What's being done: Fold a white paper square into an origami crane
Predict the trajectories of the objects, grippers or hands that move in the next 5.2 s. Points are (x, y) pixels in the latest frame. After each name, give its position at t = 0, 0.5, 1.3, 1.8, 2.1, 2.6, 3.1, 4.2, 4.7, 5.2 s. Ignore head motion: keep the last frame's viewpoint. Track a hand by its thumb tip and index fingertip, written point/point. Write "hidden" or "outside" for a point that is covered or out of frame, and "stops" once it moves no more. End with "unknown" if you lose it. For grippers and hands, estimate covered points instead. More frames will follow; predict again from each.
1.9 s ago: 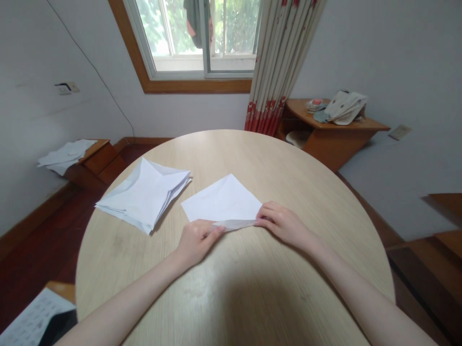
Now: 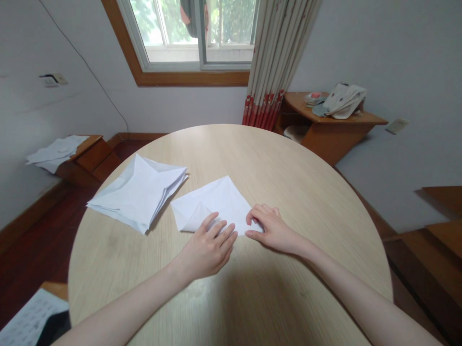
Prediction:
left hand: (233, 247)/(239, 235) (235, 247)/(240, 234) (234, 250)/(234, 242) (236, 248)/(234, 243) (236, 249)/(235, 241) (237, 252)/(241, 243) (232, 252)/(232, 247) (224, 258)/(220, 251) (228, 257)/(227, 236) (226, 252)/(227, 237)
right hand: (246, 231)/(250, 227) (247, 231)/(244, 218) (259, 241)/(245, 225) (273, 239)/(248, 227) (267, 235)/(252, 224) (248, 234)/(245, 232) (248, 235)/(246, 234) (249, 236)/(247, 234) (248, 237)/(246, 235) (255, 241)/(244, 234)

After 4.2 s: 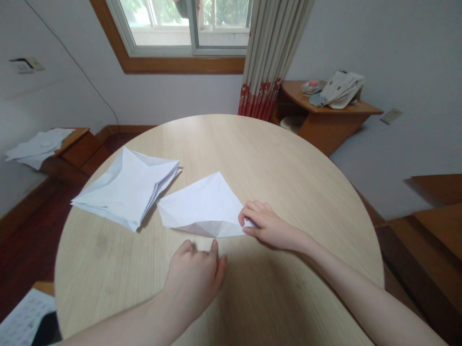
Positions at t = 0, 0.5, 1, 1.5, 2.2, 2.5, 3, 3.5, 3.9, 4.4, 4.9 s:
white origami paper square: (206, 206) (207, 207) (208, 208) (207, 207) (214, 202) (214, 199) (216, 196) (221, 203) (221, 203) (224, 201) (227, 202)
left hand: (220, 253)/(216, 245) (224, 252)/(223, 231) (222, 247)/(223, 231) (223, 246)/(223, 232) (227, 242)/(227, 226) (230, 240)/(230, 228) (219, 234)/(223, 218) (211, 241)/(224, 224) (215, 240)/(226, 232) (217, 239)/(227, 231) (209, 225)/(212, 219)
right hand: (245, 229)/(244, 228) (245, 231)/(242, 229) (252, 235)/(240, 228) (267, 234)/(250, 232) (255, 210)/(245, 213) (240, 215)/(226, 209) (245, 217)/(234, 206) (244, 229)/(234, 207) (243, 232)/(231, 211) (243, 241)/(230, 219) (241, 239)/(232, 220)

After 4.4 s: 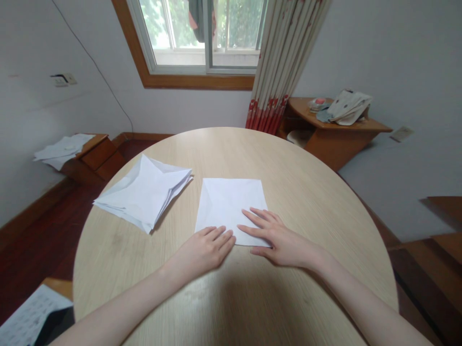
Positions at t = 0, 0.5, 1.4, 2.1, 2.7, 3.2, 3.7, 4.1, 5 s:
white origami paper square: (232, 210) (235, 211) (241, 208) (236, 200) (239, 210) (250, 194) (243, 205) (240, 198) (240, 198)
left hand: (224, 246)/(234, 240) (217, 232)/(220, 227) (214, 228)/(220, 225) (215, 220)/(217, 221) (225, 238)/(225, 234) (198, 202)/(199, 196) (217, 226)/(213, 206) (212, 216)/(210, 219) (211, 211)/(207, 207)
right hand: (250, 251)/(237, 228) (248, 248)/(239, 229) (272, 213)/(261, 208) (277, 198)/(284, 177) (264, 220)/(255, 220) (282, 201)/(278, 203) (277, 207)/(276, 210) (269, 210)/(266, 207) (266, 206)/(265, 199)

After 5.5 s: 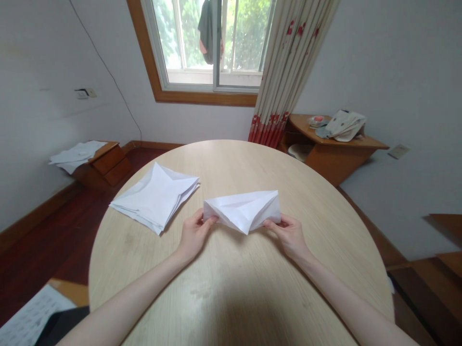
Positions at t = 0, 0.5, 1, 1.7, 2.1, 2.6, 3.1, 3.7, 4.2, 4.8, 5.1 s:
white origami paper square: (243, 210) (247, 215) (259, 252) (259, 253) (244, 211) (241, 210) (244, 216) (251, 209) (251, 208) (250, 211) (241, 227)
left hand: (215, 217)/(215, 219) (216, 217)/(214, 220) (225, 233)/(223, 229) (224, 229)/(222, 227) (213, 210)/(209, 208) (213, 212)/(211, 209) (217, 220)/(215, 220) (221, 226)/(226, 231) (232, 237)/(229, 247) (218, 239)/(230, 244) (228, 226)/(225, 220)
right hand: (263, 221)/(263, 222) (282, 214)/(269, 207) (274, 233)/(258, 236) (266, 220)/(251, 227) (310, 212)/(264, 223) (260, 221)/(264, 230) (258, 227)/(264, 235) (260, 224)/(258, 215) (255, 223)/(255, 219) (263, 214)/(259, 214) (256, 223)/(249, 225)

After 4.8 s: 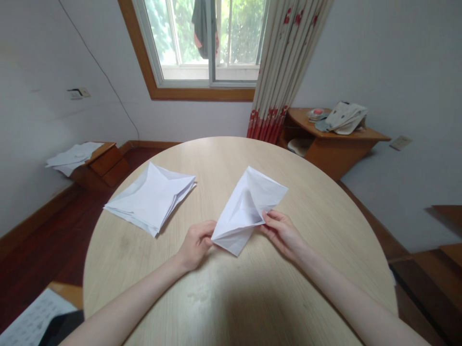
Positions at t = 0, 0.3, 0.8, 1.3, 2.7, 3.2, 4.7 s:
white origami paper square: (248, 210) (239, 227) (235, 235) (253, 202) (241, 223) (240, 221) (242, 245)
left hand: (213, 241)/(227, 244) (224, 226)/(223, 220) (227, 230)/(230, 232) (234, 239)/(227, 220) (228, 229)/(226, 220) (238, 217)/(231, 209) (232, 219)/(234, 237)
right hand: (261, 213)/(257, 212) (254, 222)/(247, 224) (250, 228)/(243, 231) (264, 210)/(261, 210) (253, 228)/(252, 224) (245, 225)/(243, 214) (247, 239)/(258, 242)

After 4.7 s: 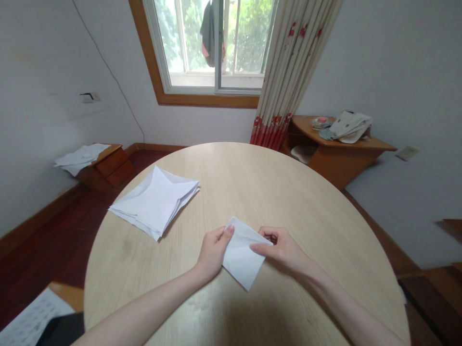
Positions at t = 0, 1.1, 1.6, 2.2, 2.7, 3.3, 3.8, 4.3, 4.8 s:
white origami paper square: (245, 253) (246, 234) (252, 265) (246, 260) (242, 252) (238, 249) (241, 246) (240, 236) (240, 234)
left hand: (236, 225)/(236, 244) (228, 216)/(220, 227) (241, 232)/(226, 237) (237, 234)/(235, 244) (229, 227)/(230, 237) (228, 225)/(229, 228) (225, 241)/(241, 232) (248, 277)/(244, 228) (236, 255)/(245, 237)
right hand: (250, 246)/(261, 250) (255, 226)/(259, 241) (250, 242)/(255, 246) (249, 241)/(254, 248) (254, 231)/(252, 238) (248, 233)/(254, 243) (249, 231)/(242, 227) (254, 230)/(241, 221) (254, 229)/(241, 221)

